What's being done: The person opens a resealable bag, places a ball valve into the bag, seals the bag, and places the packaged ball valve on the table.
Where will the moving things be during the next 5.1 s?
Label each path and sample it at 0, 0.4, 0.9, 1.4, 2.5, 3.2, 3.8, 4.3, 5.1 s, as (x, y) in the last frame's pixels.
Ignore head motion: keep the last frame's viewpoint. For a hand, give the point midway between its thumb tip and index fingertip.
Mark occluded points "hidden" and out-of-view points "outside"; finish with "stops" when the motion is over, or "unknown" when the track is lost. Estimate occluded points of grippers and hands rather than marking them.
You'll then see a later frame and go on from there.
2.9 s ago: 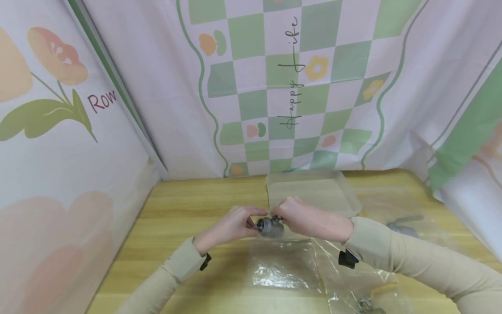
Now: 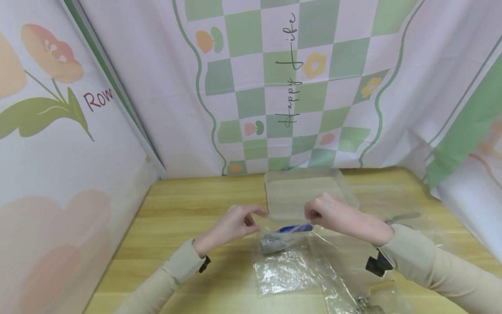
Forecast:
metal ball valve with blue handle: (278, 240) (277, 239) (275, 244) (272, 249) (275, 259) stops
clear resealable plastic bag: (285, 257) (283, 255) (283, 253) (280, 249) (280, 243) stops
left hand: (274, 222) (264, 221) (258, 216) (255, 214) (263, 213) (265, 212) (271, 214) (275, 214) (281, 215)
right hand: (323, 219) (320, 219) (317, 216) (315, 216) (320, 209) (316, 210) (313, 209) (310, 210) (301, 213)

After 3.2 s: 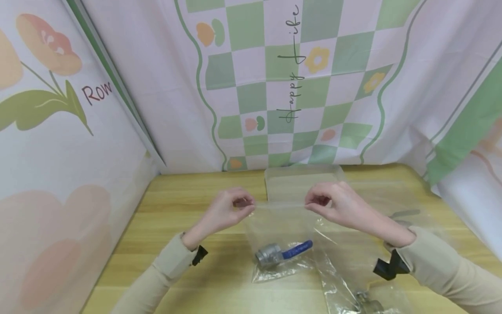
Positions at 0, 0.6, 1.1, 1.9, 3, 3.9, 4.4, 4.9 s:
left hand: (266, 208) (272, 210) (276, 210) (283, 211) (283, 213) (261, 206) stops
right hand: (317, 207) (314, 206) (312, 207) (302, 210) (300, 213) (319, 213) (321, 216) (314, 237)

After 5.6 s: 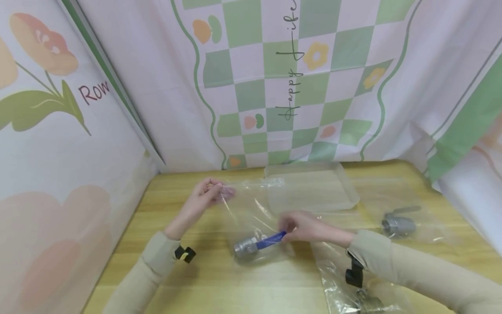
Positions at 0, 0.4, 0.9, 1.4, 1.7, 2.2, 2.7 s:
metal ball valve with blue handle: (251, 248) (239, 240) (232, 232) (230, 226) (230, 222) (228, 220) (231, 216)
clear resealable plastic bag: (253, 222) (243, 213) (240, 207) stops
left hand: (234, 187) (225, 178) (225, 176) (225, 176) (225, 178) stops
right hand: (293, 236) (279, 230) (270, 222) (269, 229) stops

